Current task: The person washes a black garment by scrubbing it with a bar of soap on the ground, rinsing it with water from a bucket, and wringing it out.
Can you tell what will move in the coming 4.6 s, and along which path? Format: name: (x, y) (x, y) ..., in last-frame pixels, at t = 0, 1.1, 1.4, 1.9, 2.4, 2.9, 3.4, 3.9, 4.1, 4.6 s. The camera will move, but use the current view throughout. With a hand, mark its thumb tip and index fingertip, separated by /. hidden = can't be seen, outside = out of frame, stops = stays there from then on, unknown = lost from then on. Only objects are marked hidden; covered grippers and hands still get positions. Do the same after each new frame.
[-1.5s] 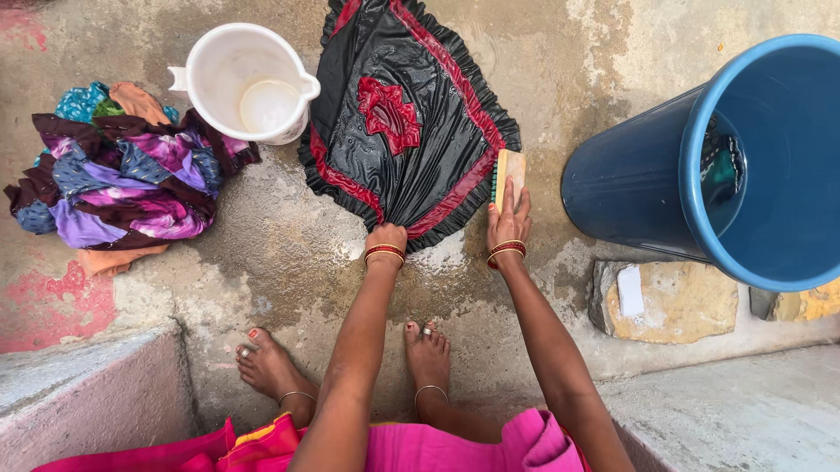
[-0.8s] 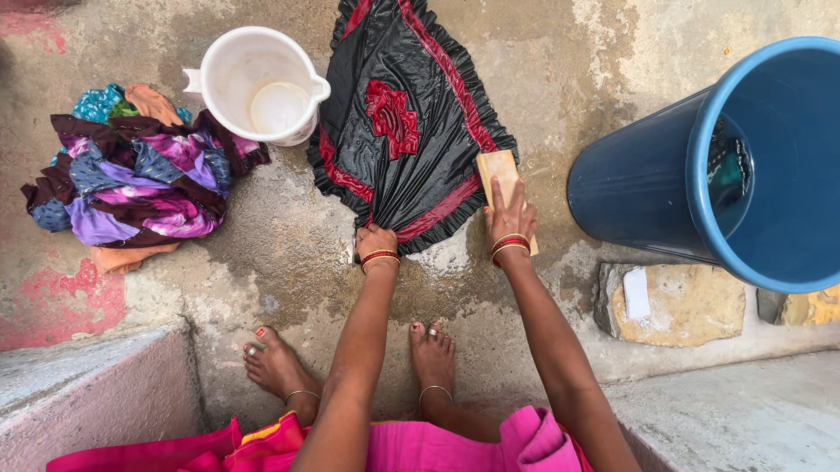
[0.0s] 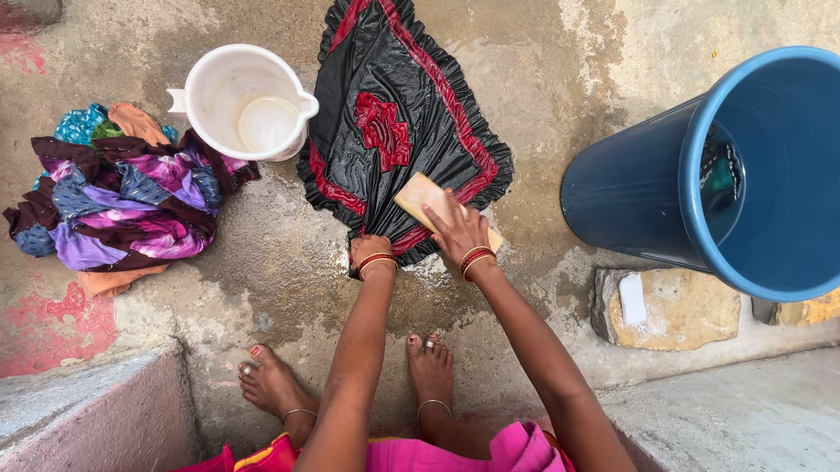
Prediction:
black frilled cloth with red trim: (396, 134) (394, 137) (391, 132) (402, 137) (401, 145) (413, 147) stops
wooden scrub brush: (444, 212) (508, 161) (483, 182) (539, 194) (490, 189) (479, 202) (399, 256) (492, 206) (408, 254) (496, 206)
left hand: (374, 250)/(368, 249) (375, 253)/(373, 249) (375, 252)/(373, 252) (432, 257)/(431, 256) (364, 245)/(351, 224) (366, 236)/(365, 237) (348, 235)/(350, 240) (343, 228)/(346, 239) (344, 234)/(345, 235) (336, 230)/(340, 239)
right hand: (438, 235)/(422, 208) (497, 177)/(513, 149) (457, 186)/(511, 155) (512, 212)/(559, 163) (476, 202)/(480, 166) (468, 219)/(465, 188) (400, 277)/(384, 244) (474, 217)/(486, 183) (400, 282)/(383, 248) (476, 205)/(500, 173)

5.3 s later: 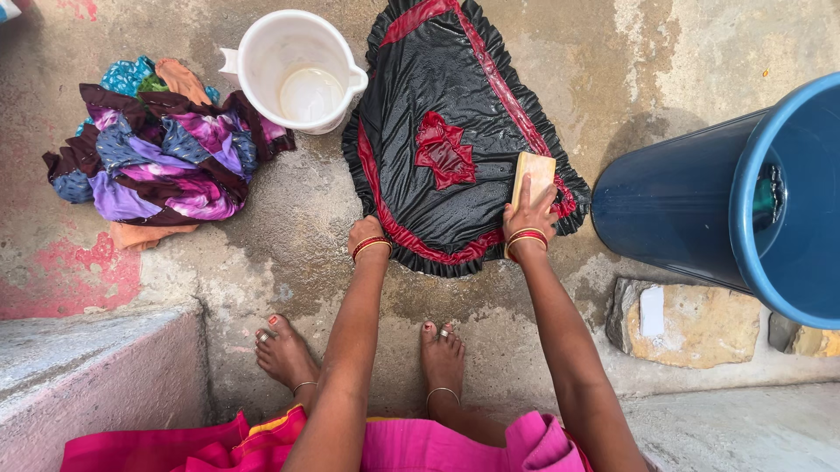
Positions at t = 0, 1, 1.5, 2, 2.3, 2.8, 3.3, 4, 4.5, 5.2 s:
wooden scrub brush: (532, 197) (439, 192) (528, 177) (460, 167) (542, 166) (533, 164) (568, 201) (427, 198) (561, 181) (485, 171)
left hand: (366, 217)/(368, 229) (376, 242)/(362, 226) (387, 247)/(365, 223) (384, 247)/(368, 229) (376, 243)/(363, 230) (385, 208)/(366, 194) (359, 203)/(358, 209) (380, 228)/(374, 208) (386, 235)/(385, 233) (389, 237)/(383, 231)
right hand: (508, 204)/(528, 170) (430, 219)/(424, 180) (509, 181)/(527, 147) (450, 195)/(436, 161) (526, 175)/(546, 142) (510, 179)/(565, 130) (548, 231)/(587, 178) (420, 226)/(402, 191) (537, 191)/(555, 160) (477, 198)/(473, 161)

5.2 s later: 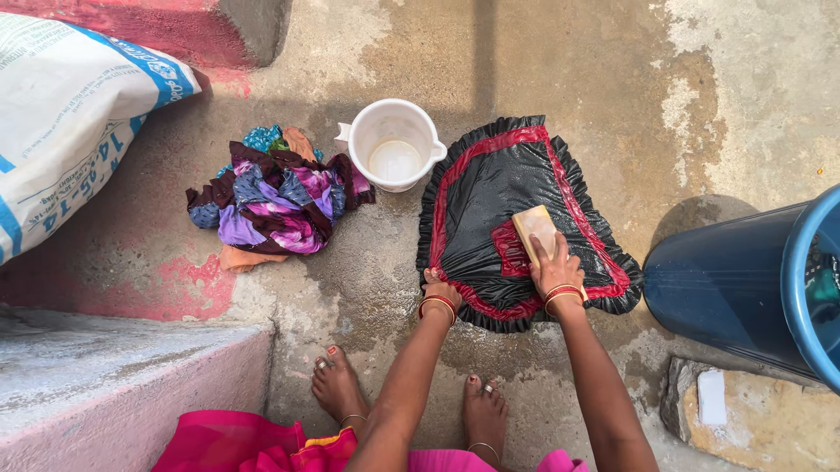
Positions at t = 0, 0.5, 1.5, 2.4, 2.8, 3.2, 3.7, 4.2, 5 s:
wooden scrub brush: (542, 246) (462, 265) (482, 252) (530, 231) (520, 229) (549, 226) (568, 239) (570, 240) (571, 261)
left hand: (447, 299)/(442, 294) (448, 300)/(442, 294) (445, 299)/(441, 293) (445, 303)/(441, 295) (441, 302)/(439, 294) (451, 304)/(446, 290) (446, 234)/(429, 222) (449, 252)/(440, 242) (418, 289)/(400, 281)
right hand: (533, 269)/(532, 237) (462, 288)/(449, 259) (480, 277)/(464, 252) (519, 247)/(521, 220) (507, 248)/(512, 221) (534, 235)/(543, 212) (547, 262)/(561, 230) (548, 266)/(562, 232) (549, 285)/(567, 249)

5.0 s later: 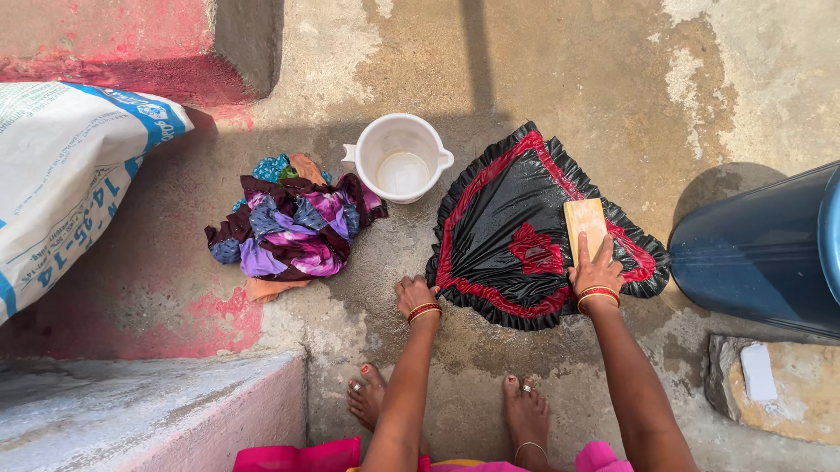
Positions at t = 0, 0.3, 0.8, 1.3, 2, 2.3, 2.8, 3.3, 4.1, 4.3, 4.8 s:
wooden scrub brush: (589, 243) (590, 238) (584, 232) (492, 247) (452, 278) (570, 225) (459, 268) (519, 226) (577, 207) (579, 215) (584, 218)
left hand: (438, 291)/(419, 285) (438, 286)/(388, 264) (436, 285)/(363, 283) (437, 289)/(359, 284) (434, 296)/(362, 291) (439, 292)/(365, 291) (439, 296)/(366, 291) (440, 295)/(366, 294) (455, 259)/(411, 230) (481, 230)/(450, 196) (473, 232)/(471, 220)
right hand: (570, 270)/(583, 231) (570, 266)/(583, 227) (563, 262)/(582, 226) (504, 274)/(486, 248) (468, 307)/(445, 284) (556, 253)/(565, 218) (469, 295)/(444, 277) (518, 261)/(514, 227) (565, 238)/(572, 206) (571, 252)/(573, 216) (576, 256)/(577, 221)

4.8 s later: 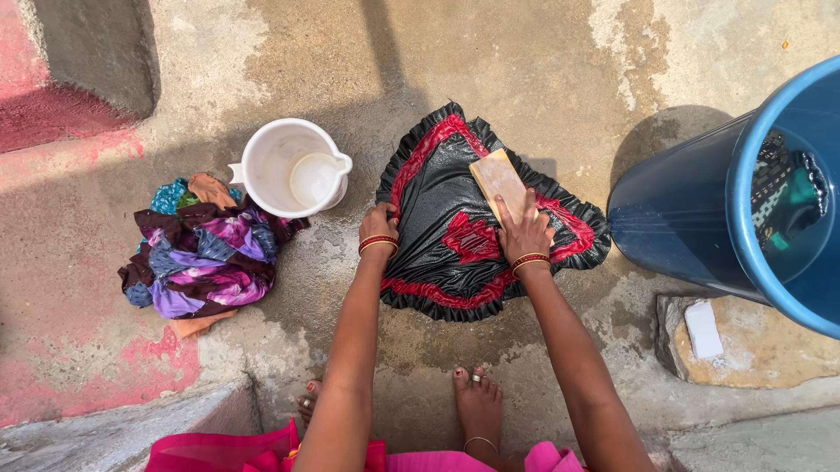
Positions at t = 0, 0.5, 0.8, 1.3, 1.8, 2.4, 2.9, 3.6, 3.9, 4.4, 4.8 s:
black frilled cloth with red trim: (475, 220) (471, 244) (490, 240) (457, 235) (457, 235) (470, 230) (446, 237) (457, 248) (464, 233) (448, 244) (461, 244)
wooden scrub brush: (505, 191) (509, 223) (406, 242) (526, 213) (471, 192) (388, 228) (500, 201) (493, 207) (378, 235) (547, 225) (390, 244)
left hand: (395, 221)/(391, 209) (383, 266)/(380, 250) (388, 264)/(392, 260) (379, 269)/(380, 263) (372, 269)/(372, 255) (371, 273)/(370, 262) (374, 213)/(369, 197) (408, 220)/(406, 211) (371, 260)/(351, 236) (361, 263)/(351, 233) (368, 265)/(356, 238)
right hand: (502, 233)/(497, 197) (498, 254)/(502, 218) (421, 280)/(400, 255) (505, 232)/(522, 204) (468, 226)/(462, 194) (404, 262)/(383, 237) (488, 234)/(496, 197) (482, 242)/(490, 205) (395, 270)/(374, 243) (524, 235)/(549, 211) (403, 280)/(388, 249)

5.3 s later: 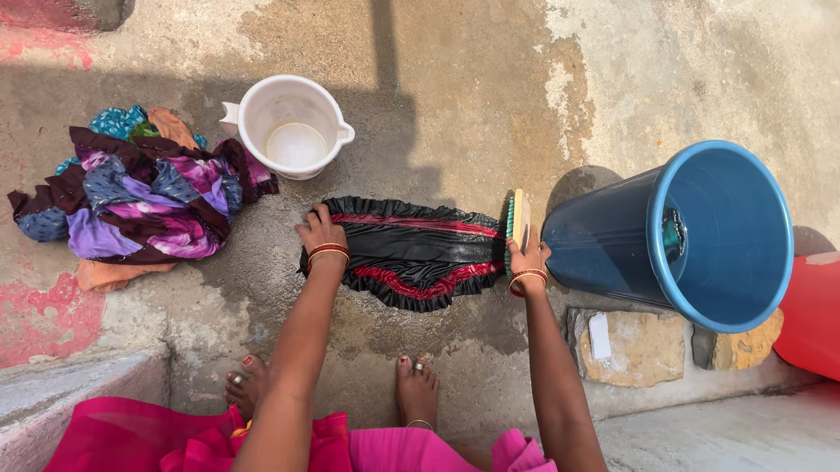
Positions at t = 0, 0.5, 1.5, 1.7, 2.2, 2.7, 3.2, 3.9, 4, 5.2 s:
black frilled cloth with red trim: (409, 249) (407, 251) (426, 146) (426, 146) (425, 132) (434, 147) (429, 150) (422, 149) (423, 148) (436, 156)
wooden scrub brush: (517, 229) (497, 246) (542, 188) (479, 188) (501, 212) (368, 228) (467, 209) (458, 189) (427, 195) (496, 206)
left hand: (334, 240)/(325, 226) (344, 258)/(338, 235) (312, 230)/(323, 222) (317, 232)/(323, 221) (343, 217)/(344, 208) (332, 249)/(329, 253) (340, 265)/(313, 264) (340, 265)/(315, 277) (339, 265)/(314, 275) (350, 244)/(342, 247)
right hand: (508, 240)/(535, 221) (484, 273)/(522, 222) (524, 232)/(554, 193) (472, 230)/(482, 188) (485, 238)/(501, 206) (378, 271)/(366, 239) (450, 236)/(461, 207) (440, 219)/(449, 189) (417, 230)/(422, 198) (473, 230)/(489, 207)

